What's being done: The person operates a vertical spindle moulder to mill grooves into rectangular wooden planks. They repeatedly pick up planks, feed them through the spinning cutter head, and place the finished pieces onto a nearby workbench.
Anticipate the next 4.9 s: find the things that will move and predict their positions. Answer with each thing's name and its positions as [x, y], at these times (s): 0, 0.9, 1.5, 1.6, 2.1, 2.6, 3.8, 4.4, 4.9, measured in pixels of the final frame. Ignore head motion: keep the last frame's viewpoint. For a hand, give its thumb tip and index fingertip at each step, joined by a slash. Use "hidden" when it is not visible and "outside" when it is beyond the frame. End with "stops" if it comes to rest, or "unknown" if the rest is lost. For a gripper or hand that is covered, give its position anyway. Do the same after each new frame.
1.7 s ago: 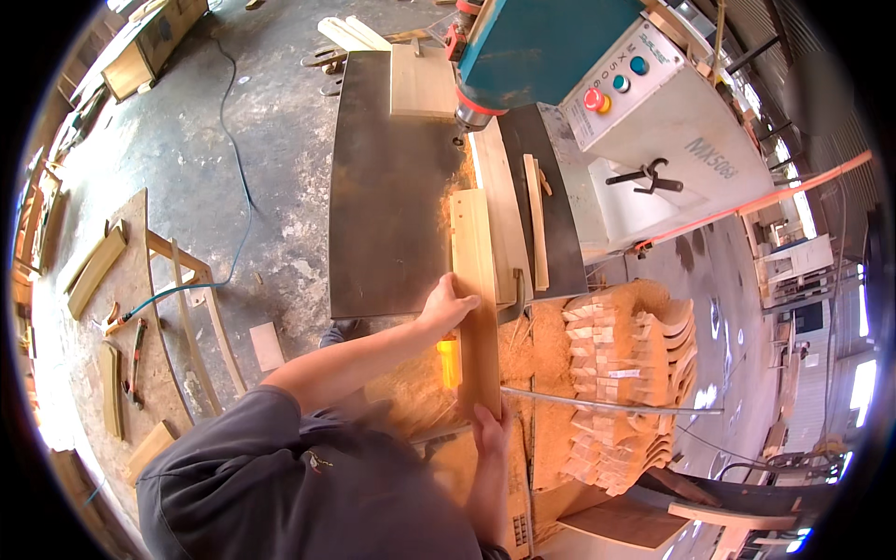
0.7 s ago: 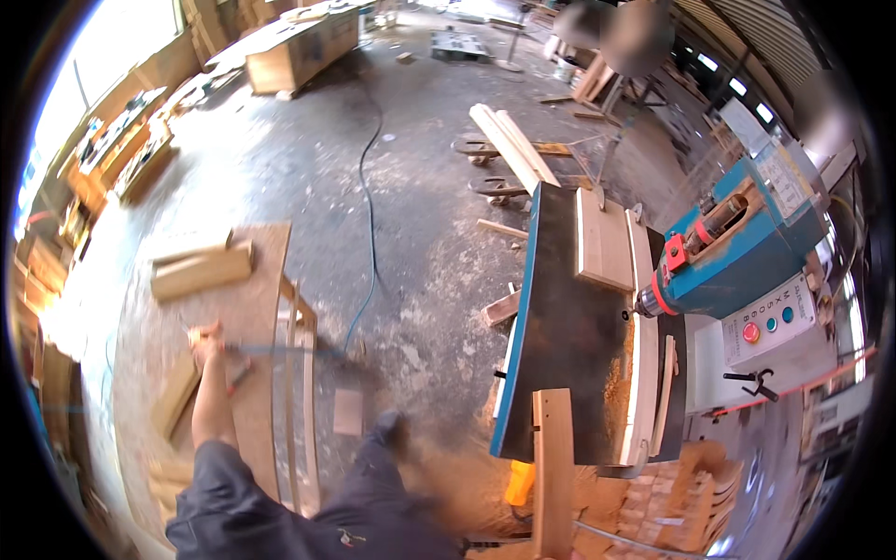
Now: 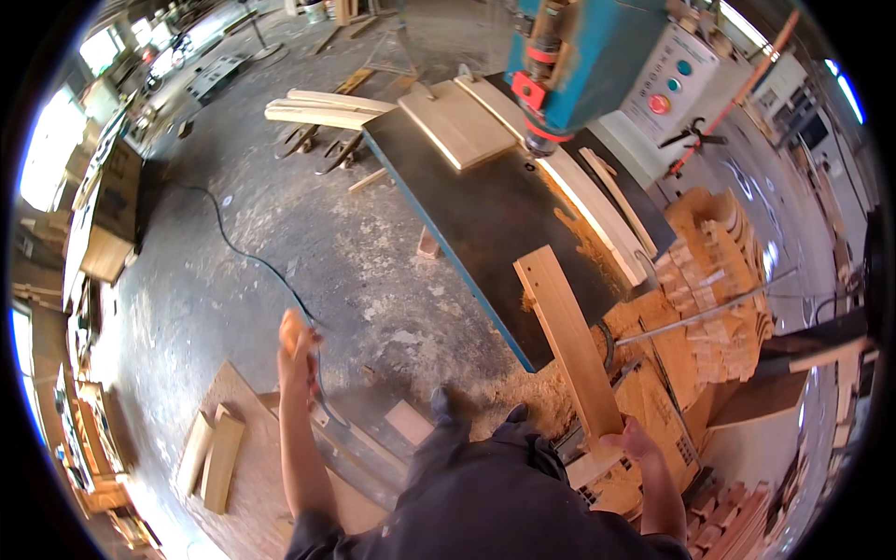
grooved wooden plank: [571, 343] [617, 337] [601, 345] [590, 338] [580, 314] [537, 280] [547, 287] [556, 288] [584, 264]
orange air blow gun with blue hose: [293, 330] [461, 308] [433, 254] [295, 270] [272, 520] [277, 497] stops
thin wooden spacer strip: [619, 200] [619, 200] [619, 200] [619, 200] [619, 200] [619, 200] [609, 194] [588, 221] [592, 221]
left hand: [302, 329]/[309, 333] [455, 323]/[425, 334] [427, 281]/[416, 279] [318, 289]/[318, 281] [263, 491]/[263, 493] [293, 434]/[276, 431] [548, 270]/[530, 245] [553, 267]/[534, 241] [584, 239]/[567, 217]
right hand: [602, 442]/[598, 419] [636, 442]/[644, 423] [667, 414]/[666, 393] [658, 411]/[655, 389] [618, 403]/[633, 369] [582, 346]/[601, 307] [637, 238]/[642, 234] [618, 274]/[619, 269] [609, 264]/[608, 252]

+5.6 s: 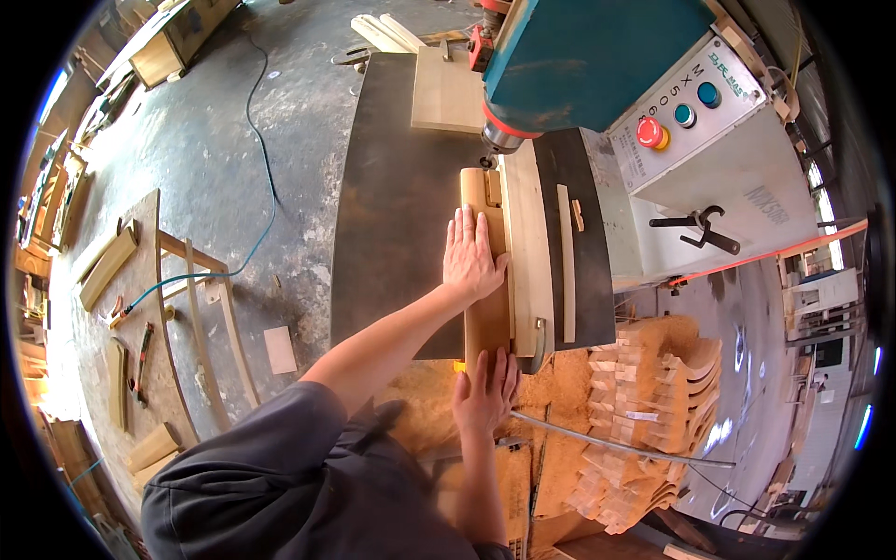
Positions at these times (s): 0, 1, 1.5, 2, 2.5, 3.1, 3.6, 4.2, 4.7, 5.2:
grooved wooden plank: [487, 286] [488, 271] [487, 266] [488, 260] [487, 254] [487, 245] [487, 240] [484, 246] [482, 251] [464, 298]
left hand: [503, 253]/[485, 213] [503, 240]/[470, 200] [503, 235]/[470, 196] [504, 229]/[470, 191] unknown
right hand: [466, 373]/[484, 351] [467, 355]/[486, 335] [467, 352]/[485, 331] [467, 345]/[486, 322] [469, 338]/[487, 315] [468, 328]/[487, 304] [468, 321]/[487, 296] unknown

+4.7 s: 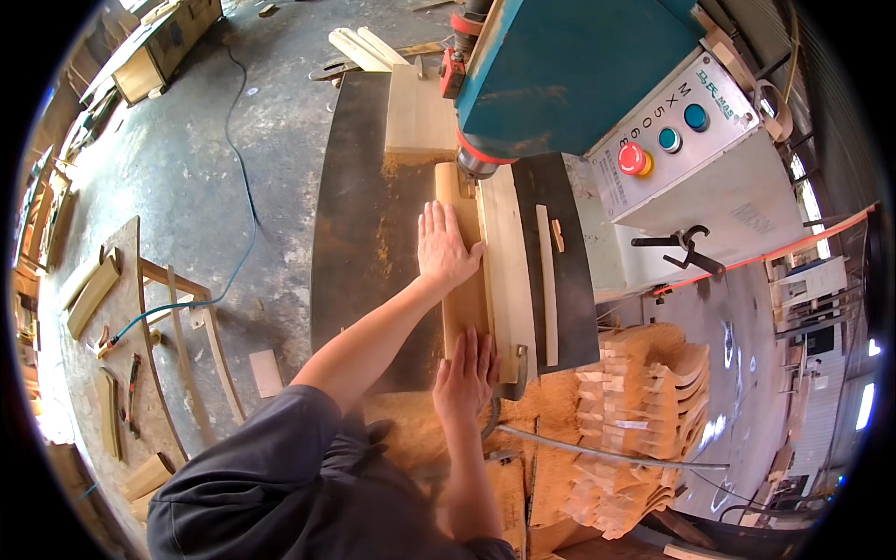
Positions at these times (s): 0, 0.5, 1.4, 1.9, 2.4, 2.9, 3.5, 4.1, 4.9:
grooved wooden plank: [465, 279] [448, 325] [449, 349] [451, 341] [461, 351] [462, 355] [463, 355] [469, 328] [470, 304]
thin wooden spacer strip: [547, 284] [547, 284] [548, 284] [560, 287] [500, 301] [496, 281] [495, 275] stops
right hand: [446, 361]/[464, 335] [437, 404]/[457, 383] [557, 357]/[566, 355] [551, 344]/[548, 347] [512, 411]/[515, 408] [501, 379]/[507, 366] [493, 370]/[498, 345] [450, 407]/[474, 378] [450, 382]/[469, 361]

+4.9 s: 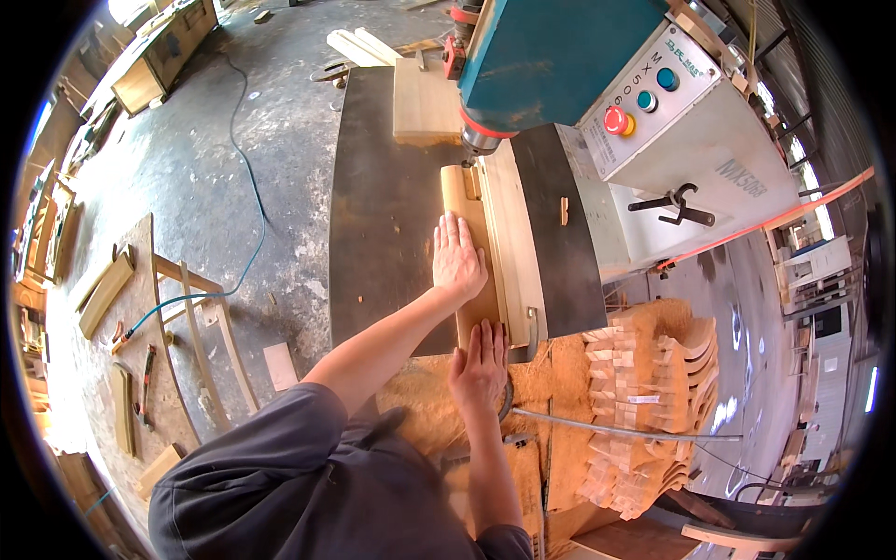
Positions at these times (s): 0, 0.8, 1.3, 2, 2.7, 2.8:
grooved wooden plank: [476, 273] [475, 263] [473, 252] [471, 237] [474, 269] [474, 273]
right hand: [461, 350]/[478, 328] [460, 337]/[478, 315] [460, 325]/[476, 304] [458, 303]/[474, 281] [462, 346]/[479, 323] [463, 352]/[480, 328]

